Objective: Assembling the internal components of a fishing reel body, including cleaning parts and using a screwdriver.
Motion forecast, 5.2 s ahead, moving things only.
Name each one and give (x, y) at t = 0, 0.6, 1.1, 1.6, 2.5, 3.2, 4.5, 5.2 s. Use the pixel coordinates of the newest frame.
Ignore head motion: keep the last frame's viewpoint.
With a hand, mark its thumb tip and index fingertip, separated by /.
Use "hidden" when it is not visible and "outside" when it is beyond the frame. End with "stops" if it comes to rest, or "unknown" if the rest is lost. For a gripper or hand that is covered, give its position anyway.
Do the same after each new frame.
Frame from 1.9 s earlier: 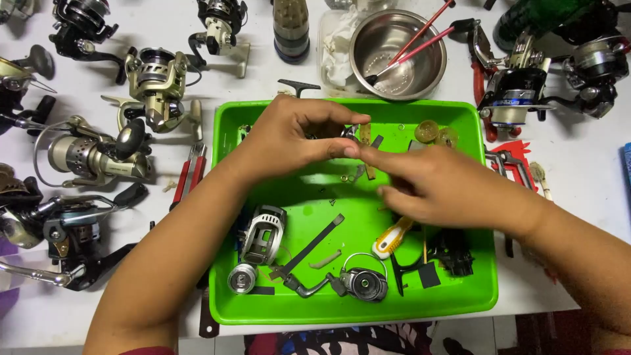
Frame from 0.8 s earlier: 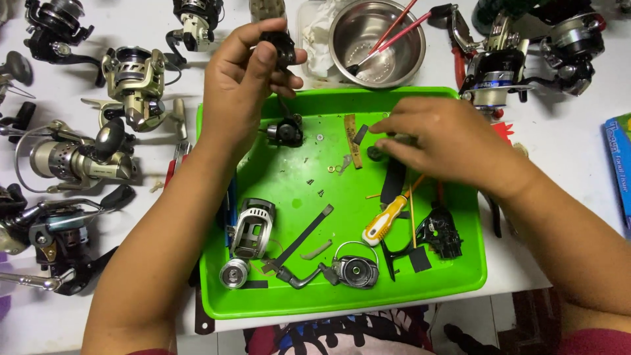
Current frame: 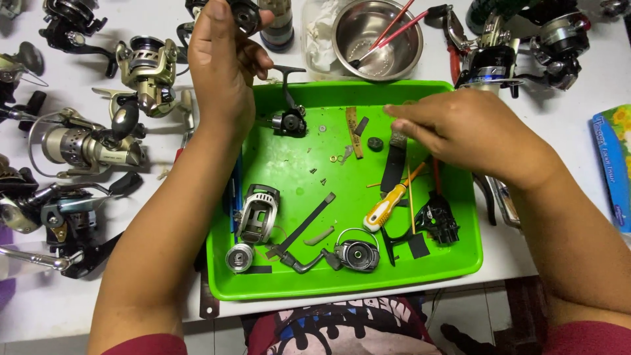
black reel side cover: (244, 17) (225, 11) (226, 11) (230, 14) (236, 13) (244, 10) (288, 26) (325, 69)
left hand: (217, 10)/(242, 22) (193, 4)/outside (193, 3)/outside (197, 7)/outside (206, 7)/outside (222, 11)/outside (280, 43)/outside (326, 99)/(329, 39)
right hand: (397, 130)/(388, 115) (356, 24)/(350, 12) (334, 25)/(325, 23) (315, 37)/(326, 31) (315, 27)/(306, 25) (316, 28)/(313, 32) (339, 70)/(349, 76) (430, 155)/(407, 144)

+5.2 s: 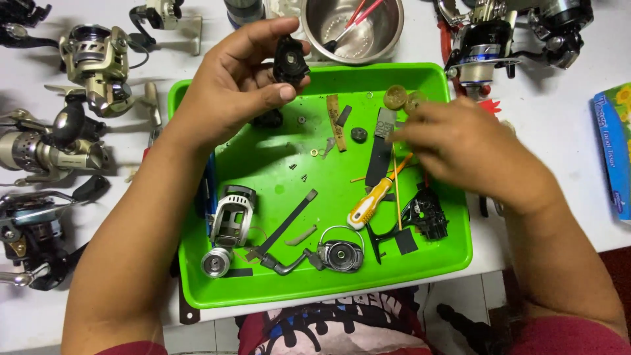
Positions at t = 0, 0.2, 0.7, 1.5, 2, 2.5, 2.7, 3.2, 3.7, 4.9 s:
black reel side cover: (290, 60) (294, 67) (297, 72) (302, 76) (302, 82) (301, 81) (298, 76) (300, 74) stops
thin wooden stick: (397, 193) (398, 197) (393, 152) outside (358, 18) (341, 65) (331, 84) (335, 76) (349, 60) (354, 48)
left hand: (294, 94)/(292, 24) (295, 101)/(297, 33) (296, 103)/(302, 41) (298, 111)/(300, 58) (298, 115)/(301, 62) (300, 115)/(301, 63) (300, 107)/(292, 60) (299, 106)/(293, 57) (301, 105)/(298, 56) (301, 106)/(302, 55)
right hand: (415, 149)/(390, 138) (413, 171)/(392, 166) (417, 117)/(406, 109) (325, 37)/(334, 23) (317, 53)/(323, 37) (308, 70)/(307, 62) (309, 77)/(303, 69) (310, 73)/(306, 65) (318, 66)/(322, 56) (321, 62)/(324, 53)

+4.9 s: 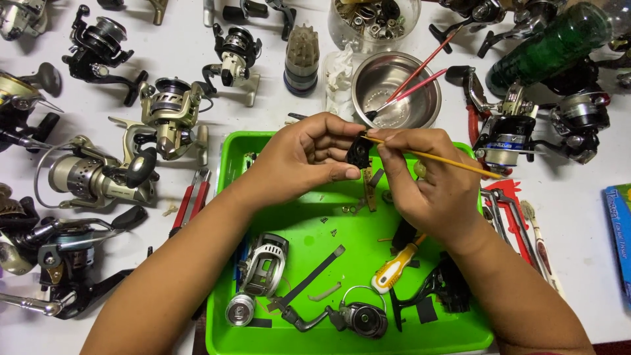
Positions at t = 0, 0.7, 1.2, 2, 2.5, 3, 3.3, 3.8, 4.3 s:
black reel side cover: (360, 152) (360, 154) (361, 153) (360, 155) (361, 155) (360, 154) (359, 145) (354, 140) (321, 102)
thin wooden stick: (431, 157) (441, 138) (442, 132) (436, 146) (433, 151) (432, 144) (487, 116) (510, 140) (439, 203)
left hand: (355, 178)/(361, 134) (355, 179)/(362, 137) (355, 175)/(363, 135) (355, 174)/(365, 135) (355, 173)/(368, 135) (353, 168)/(367, 138) (348, 159)/(367, 125) (338, 146)/(362, 112) (307, 107)/(319, 73)
right hand: (384, 149)/(391, 145) (392, 142)/(398, 136) (393, 139)/(399, 133) (389, 147)/(395, 141) (385, 152)/(388, 145) (382, 149)/(386, 142) (423, 129)/(431, 120) (457, 165)/(443, 159) (424, 224)/(423, 216)

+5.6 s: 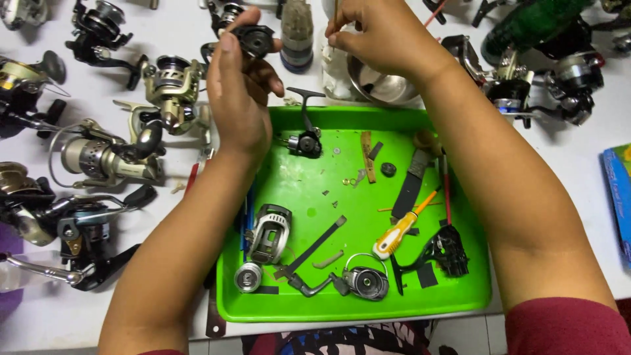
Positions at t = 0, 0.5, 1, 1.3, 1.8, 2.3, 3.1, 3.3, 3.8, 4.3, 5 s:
black reel side cover: (254, 40) (259, 43) (260, 44) (261, 46) (267, 44) (342, 114) (286, 190) stops
thin wooden stick: (333, 25) (333, 10) (335, 9) (336, 7) (422, 66) (422, 178) stops
left hand: (228, 41)/(255, 17) (230, 44)/(259, 18) (232, 44)/(262, 20) (232, 46)/(263, 22) (244, 46)/(270, 25) (336, 134)/(349, 93) (281, 201)/(291, 176) (275, 198)/(288, 175) (278, 196)/(295, 170) (286, 128)/(270, 143) (275, 118)/(280, 97)
right hand: (331, 40)/(328, 39) (329, 24)/(330, 24) (324, 20)/(336, 21) (322, 16)/(335, 19) (410, 95)/(406, 79) (441, 175)/(445, 149) (350, 169)/(344, 146) (351, 166)/(347, 144) (425, 116)/(415, 131) (414, 115)/(430, 93) (357, 146)/(357, 149)

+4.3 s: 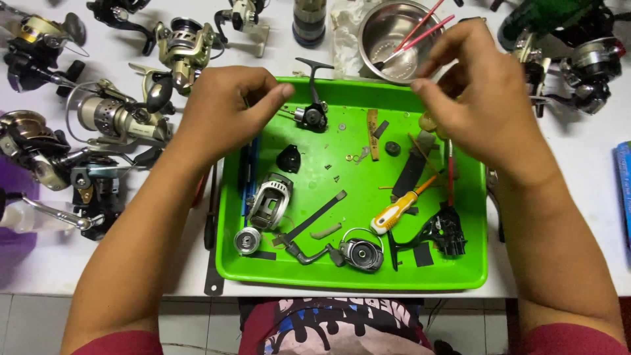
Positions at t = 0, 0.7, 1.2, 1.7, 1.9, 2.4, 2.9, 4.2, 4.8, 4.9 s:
small black reel body with shaft and gear: (314, 114) (314, 114) (314, 114) (314, 114) (314, 114) (317, 116) (362, 104) (359, 84) (363, 94) (362, 95)
left hand: (290, 91)/(274, 106) (280, 81)/(287, 60) (277, 86)/(276, 76) (274, 81)/(263, 70) (275, 83)/(265, 71) (275, 87)/(270, 75) (309, 47)/(309, 20) (352, 82)/(361, 59) (356, 95)/(366, 69) (356, 97)/(367, 71)
right hand: (418, 83)/(436, 59) (360, 114)/(360, 117) (353, 121)/(383, 138) (337, 113)/(347, 93) (321, 107)/(329, 81) (315, 101)/(320, 74) (368, 79)/(392, 53) (367, 87)/(371, 57) (365, 90)/(372, 71) (363, 91)/(370, 74)

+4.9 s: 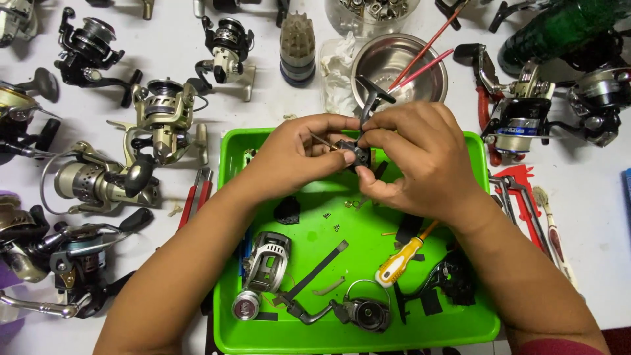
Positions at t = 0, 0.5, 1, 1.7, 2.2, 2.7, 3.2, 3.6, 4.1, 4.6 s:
small black reel body with shaft and gear: (357, 153) (359, 153) (360, 155) (348, 135) (347, 137) (346, 134) (340, 129) (322, 120) (326, 125) (328, 125)
yellow and white screwdriver: (400, 258) (400, 258) (400, 258) (400, 258) (400, 258) (394, 262) (486, 229) (511, 186) (441, 174) (437, 179)
left hand: (351, 158)/(361, 127) (352, 156)/(361, 127) (353, 158)/(364, 128) (334, 139)/(356, 104) (341, 135)/(355, 103) (335, 127)/(349, 105) (313, 104)/(341, 100) (282, 80)/(325, 84) (290, 88)/(334, 94) (295, 92)/(338, 99)
right hand: (358, 160)/(365, 142) (358, 158)/(368, 141) (359, 162)/(369, 143) (426, 112)/(424, 88) (452, 203)/(460, 196) (406, 268)/(399, 252) (478, 261)/(485, 204) (483, 192)/(560, 185) (417, 181)/(467, 170) (413, 186)/(456, 174)

